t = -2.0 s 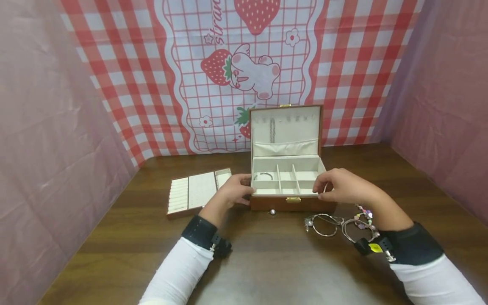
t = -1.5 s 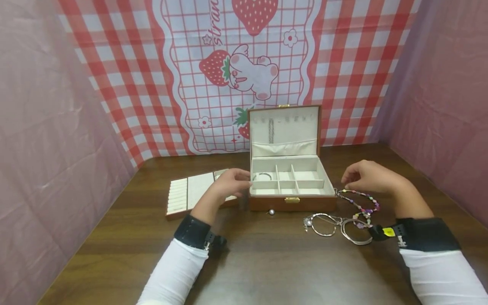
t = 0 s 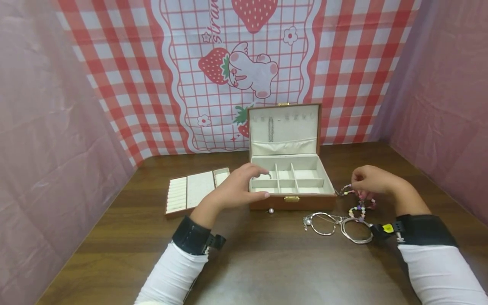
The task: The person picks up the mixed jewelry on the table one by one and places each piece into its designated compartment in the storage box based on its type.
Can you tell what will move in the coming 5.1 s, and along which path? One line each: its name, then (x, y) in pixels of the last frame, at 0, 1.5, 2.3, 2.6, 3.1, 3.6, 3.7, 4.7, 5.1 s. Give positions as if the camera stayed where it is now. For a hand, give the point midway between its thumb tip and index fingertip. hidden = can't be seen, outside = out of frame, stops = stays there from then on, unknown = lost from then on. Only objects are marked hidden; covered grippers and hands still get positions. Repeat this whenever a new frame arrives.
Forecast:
colorful beaded necklace: (358, 202) (350, 181) (298, 213) (289, 211) (275, 206) (285, 206) (285, 206) (302, 212) (303, 208)
left hand: (272, 183) (278, 181) (298, 194) (292, 190) (283, 176) (288, 176) (289, 178) (299, 201) (296, 201)
right hand: (356, 189) (345, 153) (295, 190) (293, 187) (288, 194) (293, 189) (294, 189) (301, 184) (304, 182)

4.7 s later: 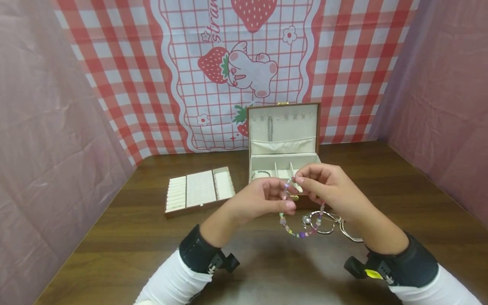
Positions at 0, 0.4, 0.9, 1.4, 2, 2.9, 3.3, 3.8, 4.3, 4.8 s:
colorful beaded necklace: (301, 210) (303, 206) (302, 201) (309, 181) (314, 143) (302, 127) (297, 129) (294, 133) stops
left hand: (298, 200) (295, 199) (292, 197) (283, 184) (257, 171) (255, 182) stops
right hand: (300, 182) (303, 181) (300, 179) (297, 156) (303, 113) (296, 101) (292, 104) (291, 111) (296, 119) (304, 123)

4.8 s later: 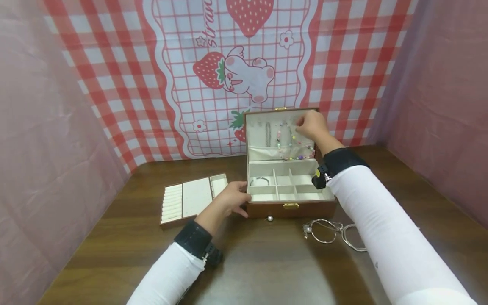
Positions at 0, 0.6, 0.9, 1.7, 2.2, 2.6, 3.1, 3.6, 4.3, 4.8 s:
colorful beaded necklace: (293, 142) (286, 142) (280, 142) (281, 141) (286, 140) (287, 138) (287, 136) stops
left hand: (254, 190) (255, 190) (254, 190) (254, 190) (256, 172) (274, 150) (271, 143) (267, 146) (269, 150) (271, 148)
right hand: (302, 128) (299, 155) (289, 159) (297, 156) (299, 148) (299, 140) (299, 136) (295, 131) stops

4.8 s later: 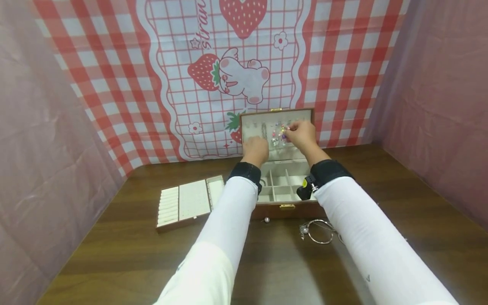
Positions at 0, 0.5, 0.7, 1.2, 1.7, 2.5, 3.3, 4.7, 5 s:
left hand: (267, 149) (266, 153) (266, 154) (265, 155) (265, 157) (265, 155) (269, 174) (258, 216) (259, 216)
right hand: (291, 131) (289, 138) (291, 145) (279, 144) (292, 153) (300, 149) (302, 174) (316, 226) (324, 236)

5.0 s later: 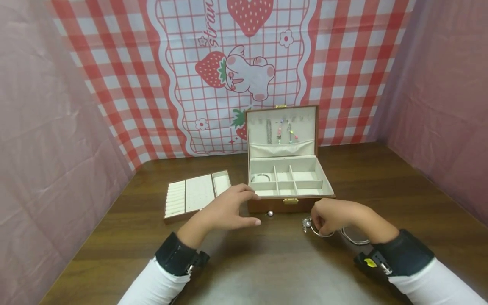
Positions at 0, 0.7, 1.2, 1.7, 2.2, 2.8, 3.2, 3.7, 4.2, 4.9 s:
thin silver bangle: (323, 226) (320, 215) (321, 200) (302, 193) (284, 197) (277, 197) (281, 203) (289, 193) (302, 164) (304, 143)
left hand: (263, 209) (262, 210) (262, 210) (266, 204) (277, 201) (272, 197) (276, 201) (263, 188) (251, 181) (254, 188)
right hand: (326, 230) (327, 217) (332, 199) (319, 193) (303, 198) (295, 196) (290, 197) (299, 187) (313, 158) (313, 136)

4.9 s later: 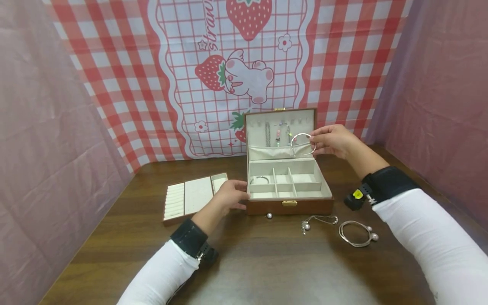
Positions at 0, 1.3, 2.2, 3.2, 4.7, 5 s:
thin silver bangle: (303, 145) (304, 171) (305, 175) (303, 178) stops
right hand: (312, 139) (307, 164) (313, 167) (315, 163) (308, 184) (308, 188)

